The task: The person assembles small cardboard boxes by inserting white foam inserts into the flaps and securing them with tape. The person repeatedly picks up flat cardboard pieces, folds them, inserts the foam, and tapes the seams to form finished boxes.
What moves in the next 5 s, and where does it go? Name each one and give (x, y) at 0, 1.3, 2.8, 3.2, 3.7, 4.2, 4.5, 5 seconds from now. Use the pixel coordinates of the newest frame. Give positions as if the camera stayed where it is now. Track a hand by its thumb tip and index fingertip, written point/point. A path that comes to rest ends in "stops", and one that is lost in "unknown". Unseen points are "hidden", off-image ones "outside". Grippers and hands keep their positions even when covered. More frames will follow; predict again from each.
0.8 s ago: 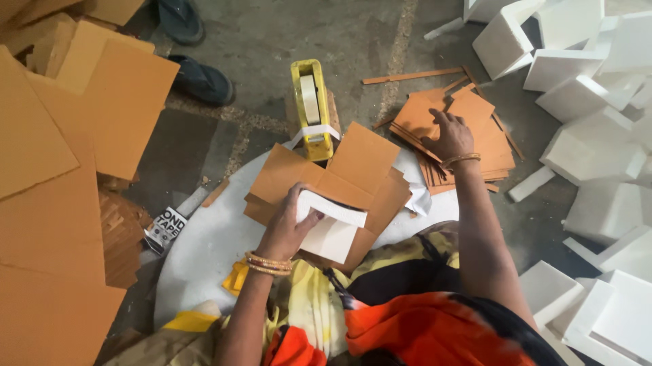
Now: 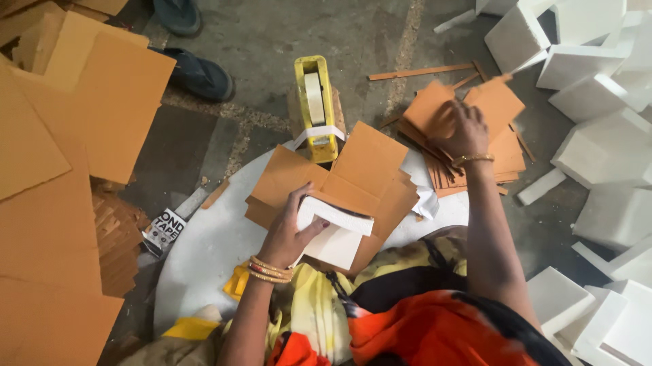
white foam corner insert with cardboard backing: (333, 231) (321, 184) (326, 195) (328, 187) (324, 187) (313, 191) (314, 188) (315, 184)
small orange-brown slotted cardboard piece: (471, 108) (335, 220) (345, 217) (347, 210) (341, 218) (328, 223) (329, 221) (331, 217)
left hand: (327, 220)/(308, 187) (319, 200)/(303, 174) (326, 196)/(306, 172) (331, 197)/(306, 173) (323, 197)/(300, 174) (312, 201)/(291, 179) (314, 197)/(292, 175) (315, 193)/(293, 172)
right hand: (429, 140)/(452, 97) (310, 261)/(327, 219) (328, 236)/(327, 213) (327, 225)/(327, 206) (340, 203)/(372, 151) (344, 202)/(344, 174) (341, 198)/(347, 176) (351, 132)/(341, 122)

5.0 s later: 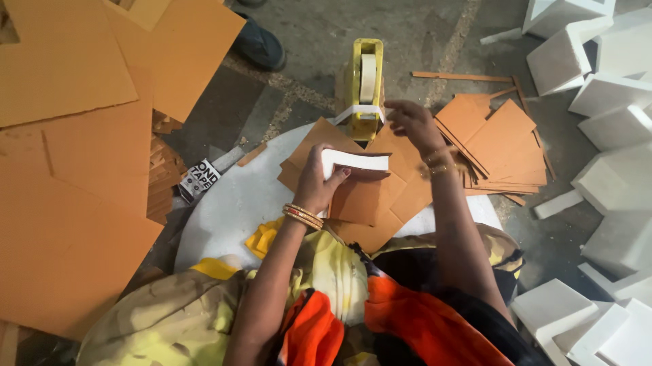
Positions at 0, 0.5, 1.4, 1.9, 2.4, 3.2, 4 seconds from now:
white foam corner insert with cardboard backing: (348, 163) (355, 150) (356, 156) (357, 158) (363, 184) (358, 203) (355, 187)
small orange-brown slotted cardboard piece: (357, 196) (358, 191) (364, 190) (365, 193) (366, 209) (364, 222) (361, 214)
left hand: (347, 171)/(330, 147) (352, 158)/(331, 140) (354, 167)/(332, 144) (354, 169)/(331, 146) (354, 193)/(336, 166) (349, 208)/(332, 179) (349, 195)/(329, 167)
right hand: (390, 121)/(381, 110) (375, 169)/(373, 171) (392, 156)/(398, 131) (372, 127)/(384, 103) (370, 163)/(383, 122) (378, 179)/(384, 147) (374, 197)/(377, 164)

